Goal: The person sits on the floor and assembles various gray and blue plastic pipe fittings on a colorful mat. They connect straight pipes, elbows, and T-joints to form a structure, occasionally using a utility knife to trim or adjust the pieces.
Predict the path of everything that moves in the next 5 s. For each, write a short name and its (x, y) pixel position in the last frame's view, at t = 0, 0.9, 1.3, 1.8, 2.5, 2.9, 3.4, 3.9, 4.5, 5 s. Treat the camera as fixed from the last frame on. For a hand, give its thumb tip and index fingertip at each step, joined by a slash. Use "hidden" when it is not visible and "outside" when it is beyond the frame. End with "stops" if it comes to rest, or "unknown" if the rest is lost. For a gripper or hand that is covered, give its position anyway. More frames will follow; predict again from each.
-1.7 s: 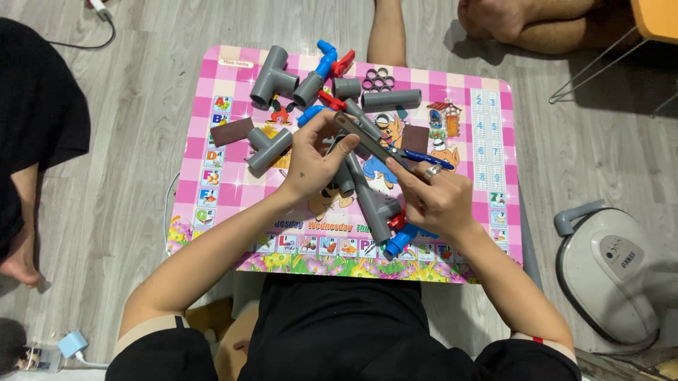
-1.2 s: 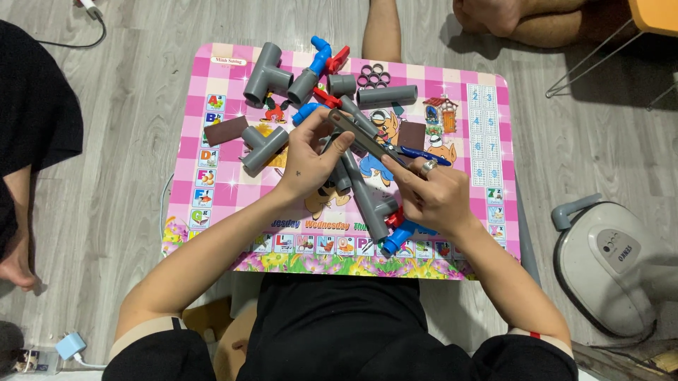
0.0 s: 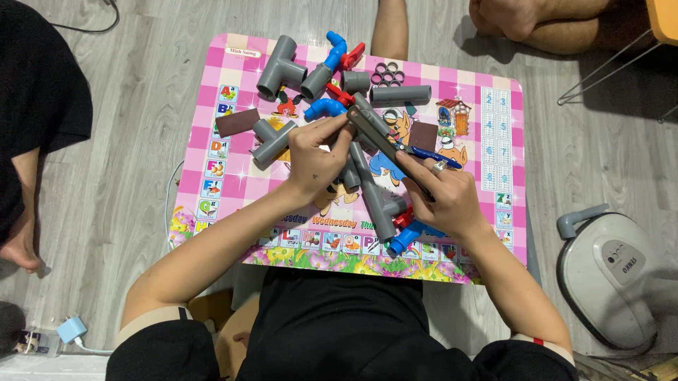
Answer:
long metal file with black handle: (389, 149) (385, 149) (389, 149) (393, 154) (394, 153) (405, 144) (384, 158) (393, 146) (431, 121) (389, 155)
left hand: (348, 125)/(357, 113) (345, 125)/(355, 106) (347, 124)/(353, 108) (349, 129)/(355, 113) (361, 141)/(364, 137) (355, 134)/(361, 121) (343, 147)/(344, 147) (351, 148)/(353, 142) (354, 151)/(360, 146) (352, 151)/(351, 153)
right hand: (409, 180)/(396, 158) (405, 180)/(391, 156) (411, 179)/(396, 157) (412, 184)/(397, 163) (415, 183)/(401, 161) (420, 178)/(413, 156) (404, 186)/(393, 165) (415, 177)/(407, 156) (442, 159)/(437, 130) (408, 183)/(399, 158)

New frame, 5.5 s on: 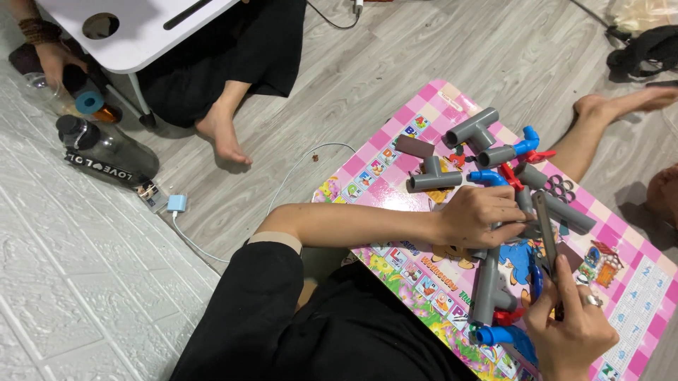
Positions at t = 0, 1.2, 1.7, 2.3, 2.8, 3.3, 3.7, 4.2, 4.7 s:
long metal file with black handle: (550, 246) hidden hidden (592, 248) (587, 254) (559, 240) (564, 240) (587, 239) (554, 236)
small gray plastic pipe piece: hidden hidden hidden hidden (533, 207) (528, 205) (528, 205) (529, 190) (531, 208)
left hand: (526, 221)/(530, 217) (521, 225)/(528, 216) (525, 224)/(534, 213) (520, 224)/(544, 210) (522, 209)/(545, 200) (543, 207)/(566, 203) (539, 204)/(525, 208) (528, 190)/(530, 192) (548, 206)/(549, 212)

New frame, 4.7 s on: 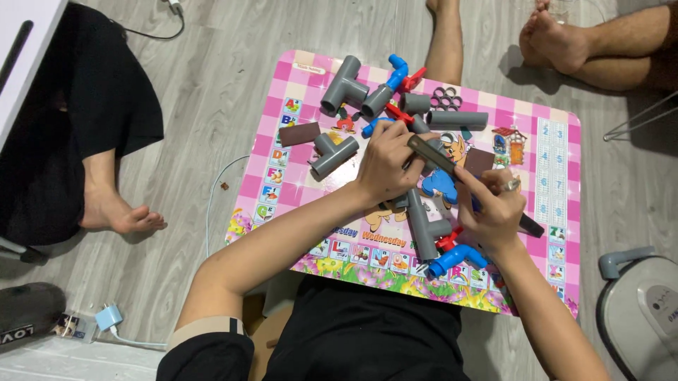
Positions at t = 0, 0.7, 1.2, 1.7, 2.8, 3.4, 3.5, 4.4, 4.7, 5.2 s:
long metal file with black handle: (448, 166) (455, 170) (452, 170) (456, 166) (460, 166) (465, 164) (461, 167) (465, 167) (470, 165) (569, 139)
small gray plastic pipe piece: (413, 157) (411, 159) (414, 162) (415, 159) (425, 162) (422, 157) (423, 159) (422, 162) (415, 152) (421, 144)
left hand: (425, 148)/(429, 153) (422, 145)/(414, 159) (430, 155)/(417, 171) (429, 152)/(421, 162) (445, 152)/(444, 164) (439, 151)/(439, 159) (436, 154)/(435, 168) (431, 157)/(418, 175) (419, 150)/(411, 166) (421, 143)/(404, 164)
right hand: (463, 180)/(456, 168) (471, 183)/(460, 172) (471, 184)/(461, 173) (474, 182)/(465, 171) (475, 182)/(469, 168) (477, 180)/(473, 168) (475, 183)/(470, 169) (481, 185)/(474, 171) (485, 184)/(479, 170) (565, 155)/(573, 139)

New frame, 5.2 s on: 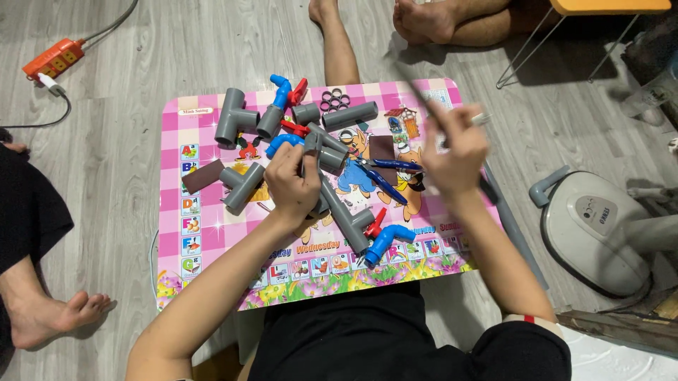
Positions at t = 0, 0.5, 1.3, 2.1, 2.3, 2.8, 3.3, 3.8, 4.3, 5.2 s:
long metal file with black handle: (427, 106) (365, 145) (352, 157) (356, 157) (355, 157) (457, 94) (490, 94) (473, 98) (450, 126) (422, 136)
small gray plastic pipe piece: (310, 150) (321, 155) (318, 165) (317, 163) (316, 164) (322, 157) stops
left hand: (310, 149)/(303, 173) (323, 152)/(315, 171) (328, 155)/(319, 171) (326, 153)/(318, 172) (326, 154)/(317, 172) (322, 154)/(316, 169) (325, 156)/(316, 171) stops
right hand: (431, 120)/(429, 105) (381, 156)/(371, 141) (376, 164)/(365, 155) (375, 165)/(363, 153) (374, 165)/(362, 152) (458, 114)/(470, 91) (477, 114)/(476, 95) (461, 117)/(461, 98) (437, 139)/(458, 106) (426, 140)/(431, 141)

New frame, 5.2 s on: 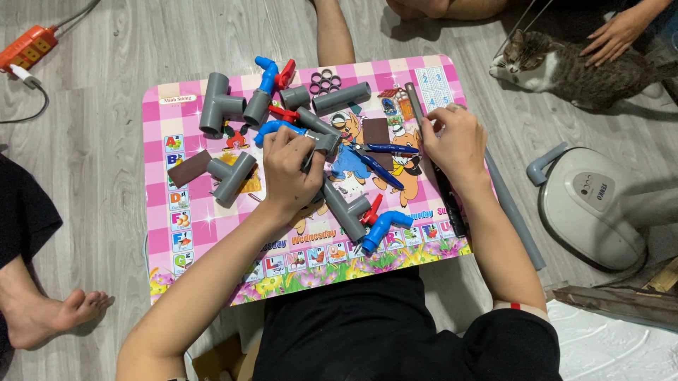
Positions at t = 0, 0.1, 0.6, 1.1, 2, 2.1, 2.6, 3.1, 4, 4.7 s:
long metal file with black handle: (420, 119) (425, 105) stops
brown sandpaper piece: (376, 133) (376, 133) (376, 133) (376, 133) (381, 166) (379, 166) (378, 163) stops
right hand: (423, 122)/(428, 122) (410, 126)/(415, 128) (369, 187)/(367, 133) (376, 178)/(380, 144) (382, 184)/(382, 142) (379, 185)/(380, 137) (377, 184)/(380, 133) (410, 126)/(400, 120) (382, 146)/(395, 139) (382, 184)/(387, 150)

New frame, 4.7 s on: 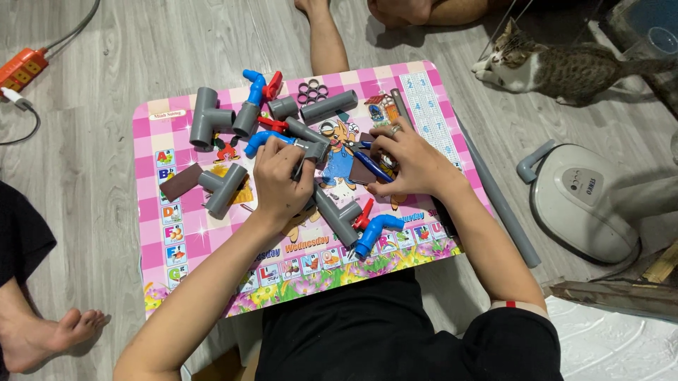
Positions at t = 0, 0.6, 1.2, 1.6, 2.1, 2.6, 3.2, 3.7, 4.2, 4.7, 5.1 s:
right hand: (372, 189)/(374, 155) (368, 186)/(379, 151) (371, 175)/(384, 150) (372, 172)/(385, 152) (377, 162)/(389, 150) (377, 158)/(387, 153) (375, 169)/(383, 148) (369, 189)/(374, 129) (372, 184)/(380, 129) (381, 162)/(379, 126) (376, 165)/(375, 121)

